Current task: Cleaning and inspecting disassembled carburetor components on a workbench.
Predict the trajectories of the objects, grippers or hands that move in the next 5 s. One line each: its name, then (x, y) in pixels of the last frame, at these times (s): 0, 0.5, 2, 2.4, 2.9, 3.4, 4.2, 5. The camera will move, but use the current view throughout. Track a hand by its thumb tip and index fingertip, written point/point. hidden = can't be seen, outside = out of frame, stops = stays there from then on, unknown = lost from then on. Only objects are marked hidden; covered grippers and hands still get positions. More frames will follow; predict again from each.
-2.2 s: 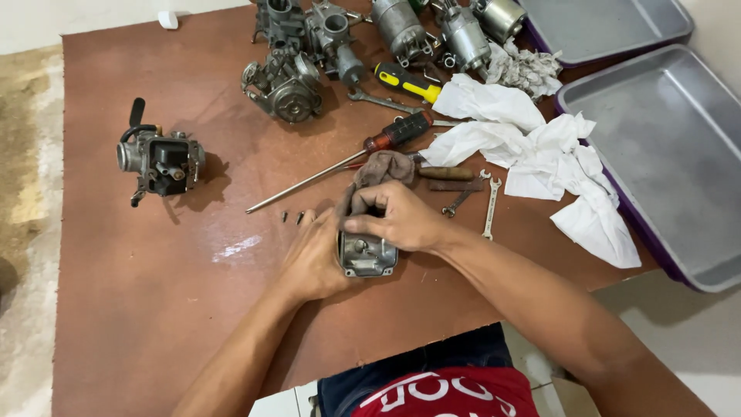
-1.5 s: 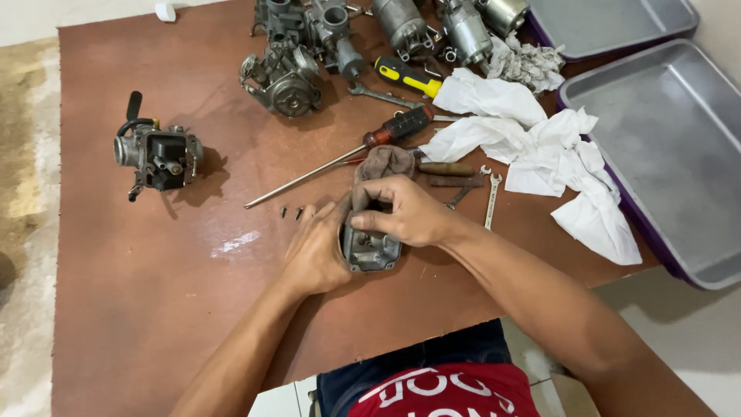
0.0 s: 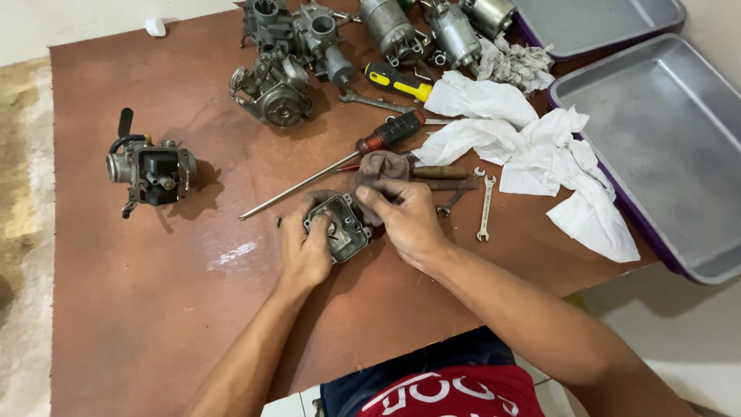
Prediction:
square metal carburetor float bowl: (339, 229) (345, 226) (355, 195) (353, 196) (352, 194) (352, 196) (351, 194) (357, 197)
left hand: (329, 216)/(343, 199) (334, 217)/(346, 201) (349, 184)/(361, 173) (349, 187)/(366, 171) (347, 184)/(360, 170) (345, 188)/(361, 173) (346, 186)/(364, 171) (355, 187)/(366, 173)
right hand: (356, 190)/(353, 190) (346, 190)/(346, 186) (383, 161)/(383, 153) (380, 157)/(370, 149) (379, 169)/(372, 160) (364, 157)/(352, 151) (390, 175)/(395, 176) (375, 162)/(367, 146)

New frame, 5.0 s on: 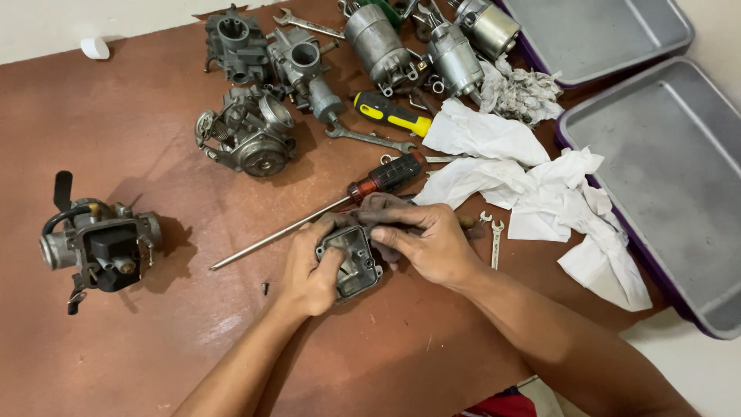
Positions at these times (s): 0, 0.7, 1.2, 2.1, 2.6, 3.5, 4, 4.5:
left hand: (347, 251)/(359, 230) (345, 252)/(354, 226) (345, 247)/(347, 222) (346, 253)/(346, 222) (340, 250)/(346, 224) (339, 246)/(338, 213) (343, 252)/(344, 223) (346, 251)/(354, 239)
right hand: (372, 228)/(362, 210) (363, 227)/(360, 222) (349, 221)/(358, 231) (346, 219)/(358, 238) (350, 225)/(363, 239) (344, 226)/(353, 235) (344, 218)/(354, 239) (342, 212)/(351, 238)

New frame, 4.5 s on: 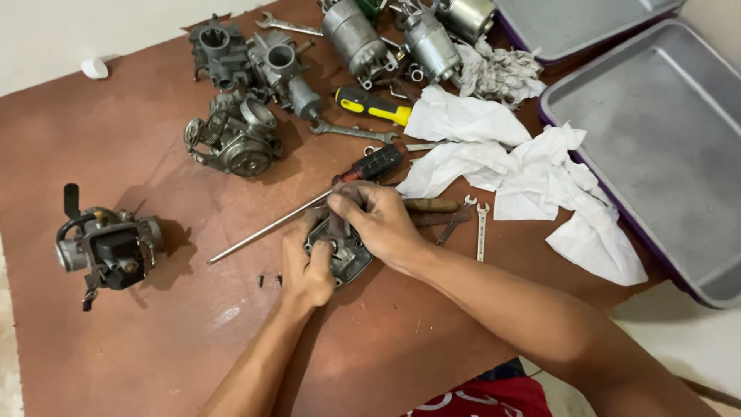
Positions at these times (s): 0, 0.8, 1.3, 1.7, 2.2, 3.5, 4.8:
square metal carburetor float bowl: (342, 249) (339, 251) (340, 251) (324, 250) (329, 255) (333, 269) (300, 250)
left hand: (332, 238)/(341, 226) (333, 237)/(337, 226) (336, 246)/(345, 230) (317, 249)/(328, 215) (323, 251)/(334, 228) (322, 250)/(343, 225) (206, 203)/(271, 150)
right hand: (323, 201)/(334, 225) (327, 209)/(333, 221) (332, 187)/(331, 205) (356, 194)/(357, 204) (337, 223)/(343, 227) (338, 209)/(344, 233) (305, 283)/(293, 224)

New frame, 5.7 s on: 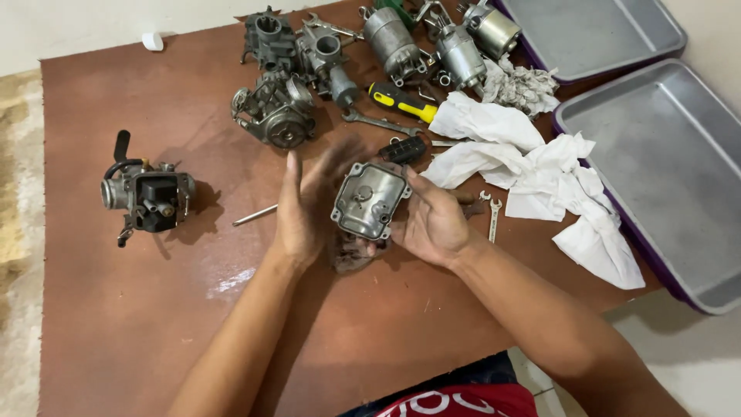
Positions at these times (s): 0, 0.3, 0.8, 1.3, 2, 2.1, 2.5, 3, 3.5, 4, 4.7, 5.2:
square metal carburetor float bowl: (369, 202) (360, 210) (355, 203) (421, 275) (374, 190) (374, 188) (374, 182) (381, 180) (387, 179) (386, 180) (377, 189) (367, 192)
left hand: (282, 159)/(350, 136) (276, 151)/(374, 153) (284, 149)/(371, 154) (294, 144)/(375, 149) (291, 152)/(368, 153) (292, 152)/(370, 152) (298, 153)/(370, 155) (299, 155)/(373, 159) (299, 152)/(374, 158) (301, 153)/(375, 156) (311, 154)/(373, 155) (367, 195)/(367, 173)
right hand: (412, 168)/(376, 161) (398, 178)/(372, 171) (389, 177)/(362, 168) (477, 263)/(397, 249) (409, 164)/(375, 160) (408, 158)/(370, 153) (402, 155)/(368, 152) (412, 144)/(374, 163) (415, 134)/(378, 174) (414, 139)/(380, 170) (405, 151)/(372, 165) (388, 150)/(374, 175)

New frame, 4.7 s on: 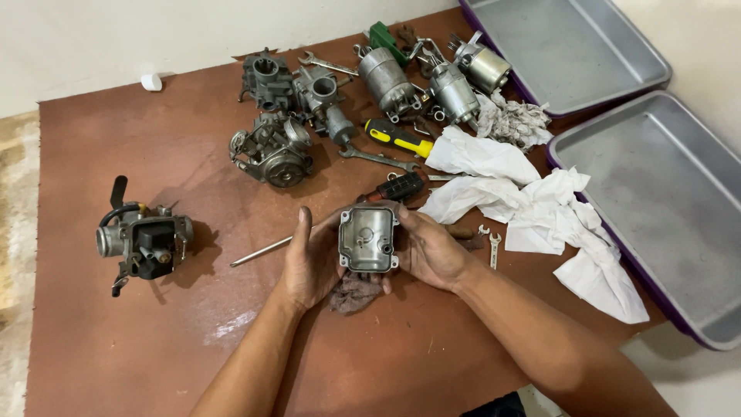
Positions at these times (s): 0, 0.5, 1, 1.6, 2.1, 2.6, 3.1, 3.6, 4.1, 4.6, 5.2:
square metal carburetor float bowl: (368, 240) (358, 244) (354, 252) (316, 239) (263, 215) (329, 240) (327, 244) (327, 247) (325, 247) (345, 253) (341, 256)
dirty brown rag: (357, 293) (357, 293) (357, 293) (362, 265) (363, 262) (364, 261) (360, 266) (370, 260) (367, 260) (385, 231) (385, 231)
left hand: (299, 206)/(363, 200) (358, 244)/(357, 217) (348, 236)/(359, 217) (306, 215)/(314, 216) (247, 196)/(256, 196) (329, 212)/(332, 211) (305, 200)/(328, 206) (306, 212)/(328, 207) (300, 214)/(319, 207) (348, 237)/(344, 217) (325, 236)/(328, 192)
right hand: (396, 202)/(362, 215) (378, 206)/(364, 232) (377, 216)/(351, 209) (386, 233)/(373, 225) (388, 241)/(386, 228) (388, 242)/(394, 240) (368, 269)/(368, 266) (383, 254)/(375, 242) (383, 273)/(386, 264) (368, 270)/(363, 267) (369, 283)/(360, 276)

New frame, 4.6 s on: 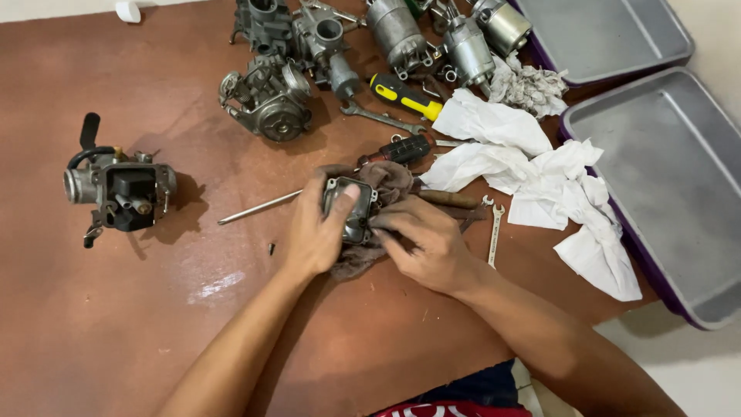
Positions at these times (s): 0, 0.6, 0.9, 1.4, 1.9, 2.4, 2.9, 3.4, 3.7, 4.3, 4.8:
square metal carburetor float bowl: (350, 210) (348, 210) (346, 213) (356, 209) (363, 216) stops
left hand: (355, 193)/(350, 173) (334, 187)/(335, 144) (311, 170)/(330, 144) (376, 262)/(350, 156) (401, 250)/(367, 170) (383, 255)/(364, 201) (381, 257)/(364, 202) (375, 251)/(359, 201) (376, 252)/(358, 205) stops
right hand: (376, 227)/(371, 222) (375, 240)/(368, 232) (367, 246)/(364, 239) (380, 232)/(379, 226) (396, 224)/(398, 219) (404, 236)/(400, 230) (405, 237)/(400, 231) (398, 242)/(394, 237) (403, 243)/(398, 238) (403, 234)/(397, 233) (403, 229)/(389, 234)

